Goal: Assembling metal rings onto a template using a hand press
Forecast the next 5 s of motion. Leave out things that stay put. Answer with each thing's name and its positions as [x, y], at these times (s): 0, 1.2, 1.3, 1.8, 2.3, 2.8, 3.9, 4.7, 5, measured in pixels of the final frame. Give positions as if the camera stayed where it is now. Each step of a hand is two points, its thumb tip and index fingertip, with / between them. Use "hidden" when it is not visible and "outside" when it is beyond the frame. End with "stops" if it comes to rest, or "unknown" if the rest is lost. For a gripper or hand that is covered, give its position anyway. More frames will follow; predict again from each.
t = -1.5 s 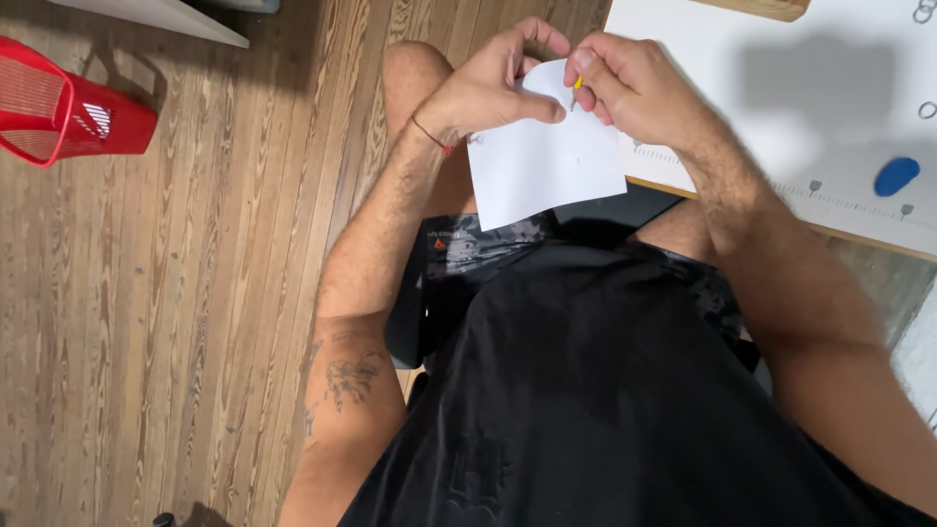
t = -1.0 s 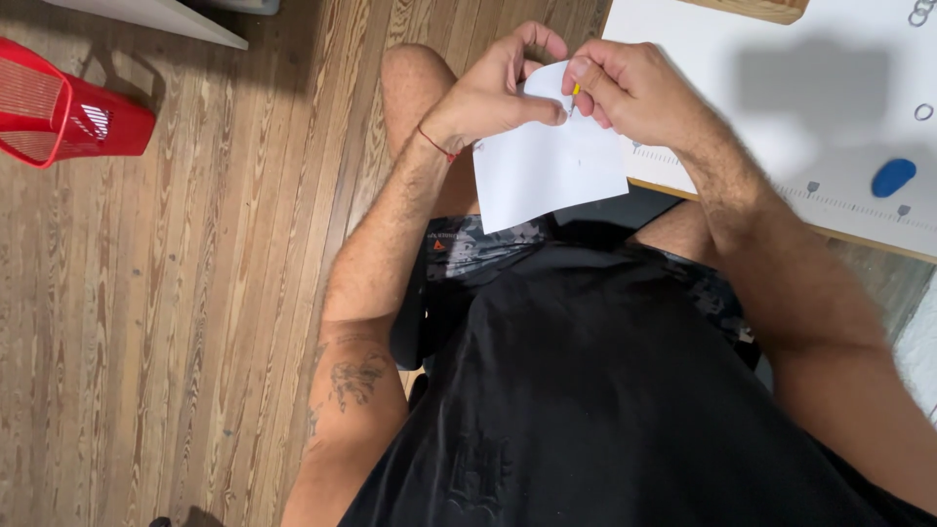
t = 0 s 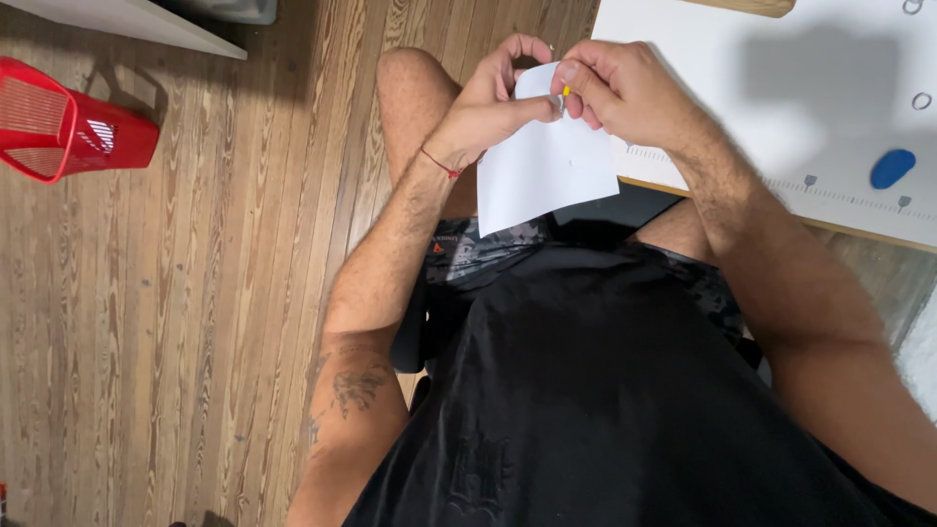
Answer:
white fabric sheet: [545, 161] [761, 94] [794, 82] [858, 67] [814, 56] [750, 104] [714, 104] [752, 99] [751, 66]
yellow-handled seam ripper: [565, 92] [914, 74] [882, 88] outside [812, 195] [758, 199] [723, 172] outside [833, 88]
left hand: [557, 112]/[550, 63] [702, 97]/[713, 49] [718, 101]/[729, 49] [788, 154]/[773, 142] [804, 168]/[802, 156] [763, 197]/[760, 173] [727, 199]/[730, 197] [745, 156]/[726, 154] [752, 151]/[742, 146]
right hand: [562, 69]/[568, 99] [934, 77]/outside [909, 107]/[923, 54] outside [863, 207]/[889, 201] [810, 225]/[803, 201] [754, 187]/[759, 173] outside [935, 75]/[877, 64]

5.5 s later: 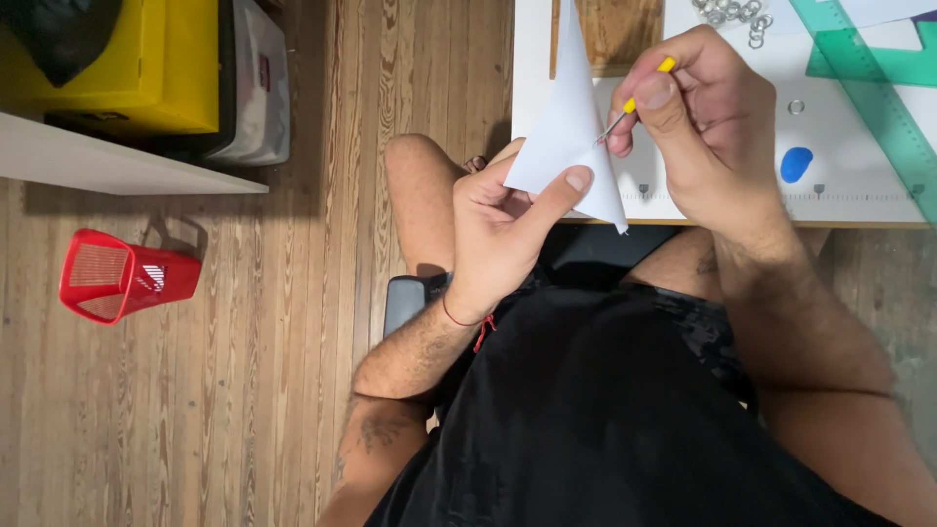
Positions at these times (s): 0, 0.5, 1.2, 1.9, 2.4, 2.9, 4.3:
white fabric sheet: [571, 129] [554, 141] [560, 133] [603, 171] [629, 144] [631, 147] [638, 169]
yellow-handled seam ripper: [632, 104] [605, 120] [636, 105] [755, 81] [753, 89] [751, 96] [739, 93]
left hand: [581, 177]/[578, 176] [566, 178]/[570, 166] [564, 173]/[566, 167] [607, 120]/[598, 100] [622, 94]/[609, 48] [621, 96]/[610, 52] [731, 90]/[717, 79]
right hand: [641, 78]/[639, 88] [603, 92]/[605, 108] [641, 77]/[635, 91] [750, 95]/[758, 93] outside [737, 4]/outside [834, 93]/[837, 84]

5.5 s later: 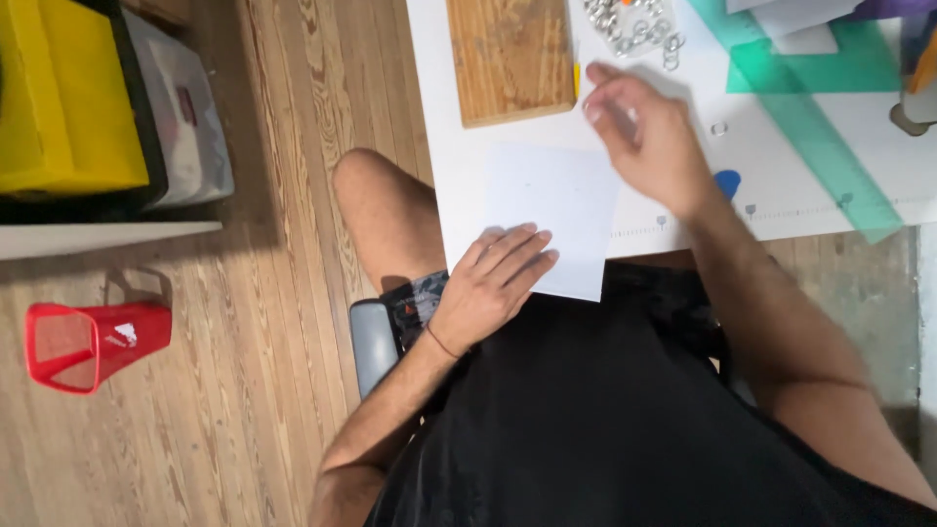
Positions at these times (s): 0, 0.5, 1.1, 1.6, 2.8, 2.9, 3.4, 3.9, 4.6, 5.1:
white fabric sheet: [549, 217] [524, 182] [554, 233] [612, 212] [602, 198] [598, 194] [565, 188] [555, 193] [554, 206] [552, 207]
silver metal eyelet: hidden [684, 154] [572, 218] hidden hidden hidden hidden hidden hidden [529, 191]
left hand: [542, 274]/[556, 251] [463, 197]/[471, 197] [523, 223]/[452, 143] [564, 191]/[554, 187] [579, 166]/[573, 178] [571, 172]/[568, 182] [526, 149]/[526, 161] [512, 166]/[512, 173] [521, 182]/[521, 174] [520, 185]/[514, 164]
right hand: [593, 111]/[585, 113] [686, 158]/[683, 158] [584, 221]/[577, 212] [616, 174]/[607, 170] [593, 176]/[598, 156] [590, 170]/[600, 145] [549, 167]/[557, 145] [534, 167]/[557, 153] [538, 183]/[556, 155] [537, 193]/[554, 153]

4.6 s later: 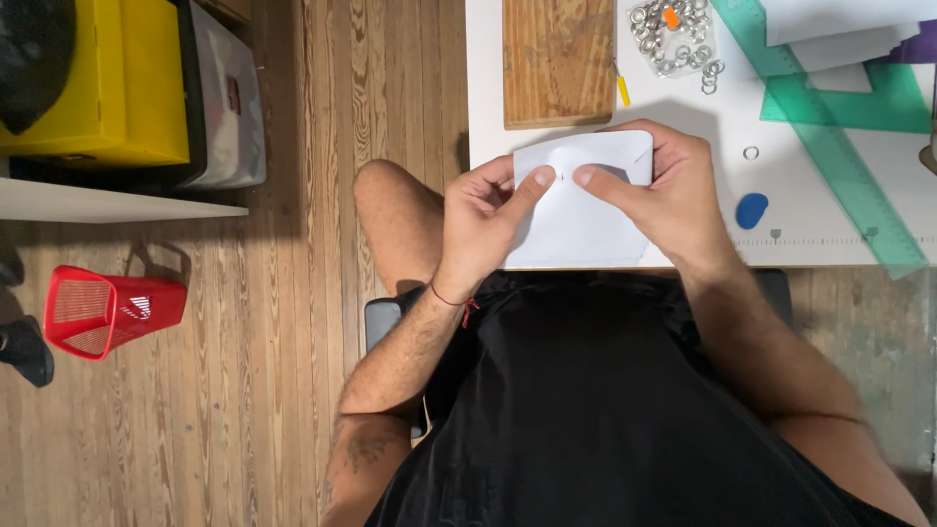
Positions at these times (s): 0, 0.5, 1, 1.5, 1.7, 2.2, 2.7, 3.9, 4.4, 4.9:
white fabric sheet: [580, 202] [576, 203] [578, 209] [570, 219] [568, 217] [573, 219] [582, 222] [571, 7] [581, 6] [595, 3]
silver metal eyelet: hidden [557, 183] [562, 189] [558, 183] [563, 181] [560, 195] [574, 194] hidden hidden hidden
left hand: [553, 171]/[553, 165] [552, 173]/[547, 155] [553, 178]/[548, 153] [539, 182]/[530, 137] [545, 181]/[533, 133] [556, 197]/[537, 145] [565, 193]/[539, 142] outside outside outside
right hand: [568, 174]/[588, 149] [565, 185]/[585, 150] [569, 190]/[576, 157] [566, 188]/[572, 148] [571, 185]/[577, 145] [561, 204]/[568, 155] [578, 198]/[572, 154] unknown

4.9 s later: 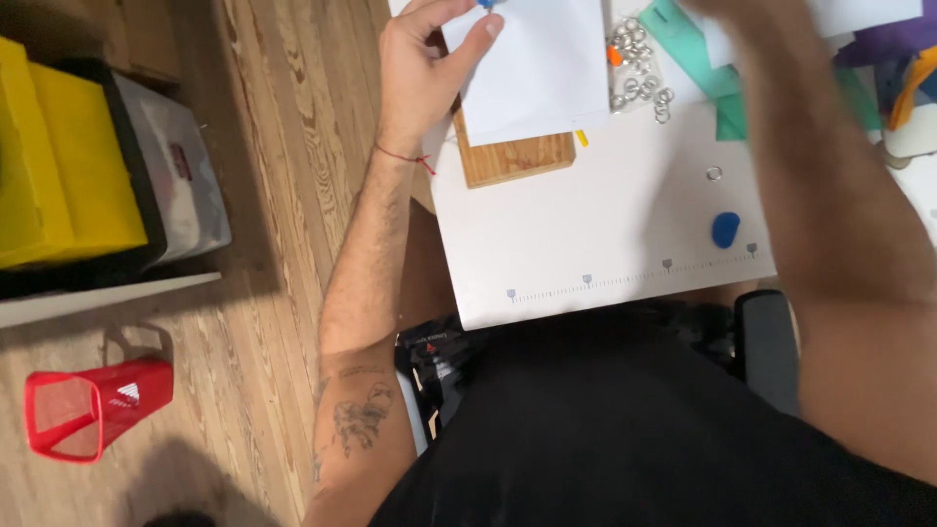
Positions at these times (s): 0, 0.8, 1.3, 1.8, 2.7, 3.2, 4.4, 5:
white fabric sheet: [536, 66] [529, 58] [531, 59] [529, 60] [530, 53] [494, 66] [502, 74] [517, 59]
thin metal washer ring: hidden [661, 103] [685, 124] [672, 140] hidden hidden [490, 18] hidden

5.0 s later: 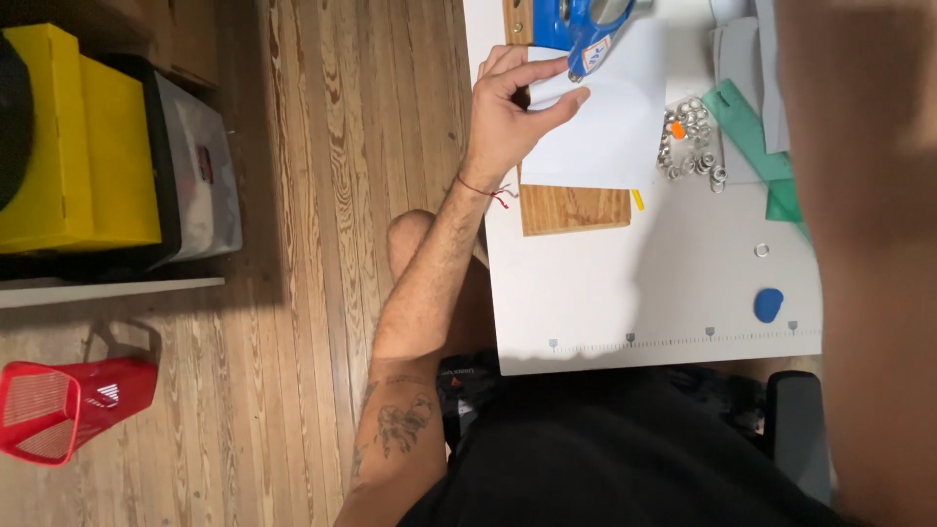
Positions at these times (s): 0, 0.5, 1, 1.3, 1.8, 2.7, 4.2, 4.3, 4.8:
white fabric sheet: [597, 117] [595, 116] [595, 115] [595, 117] [602, 116] [574, 179] [782, 451] [794, 481] [788, 495]
silver metal eyelet: hidden hidden hidden hidden hidden [541, 182] [739, 441] [751, 462] [752, 485]
blue-gripped hand press lever: hidden hidden [850, 25] [804, 105] outside hidden hidden hidden hidden
left hand: [583, 93]/[570, 61] [582, 94]/[568, 62] [582, 92]/[568, 61] [580, 93]/[567, 62] [582, 93]/[569, 60] [532, 185]/[522, 138] [742, 474]/[719, 396] [753, 497]/[717, 401] [717, 498]/[691, 446]
right hand: [683, 28]/[702, 9] outside/[804, 5] [923, 8]/[796, 51] [880, 126]/[755, 138] [882, 45]/[783, 108] [732, 72]/[714, 118] [799, 411]/[822, 442] [818, 440]/[834, 454] [803, 460]/[801, 439]

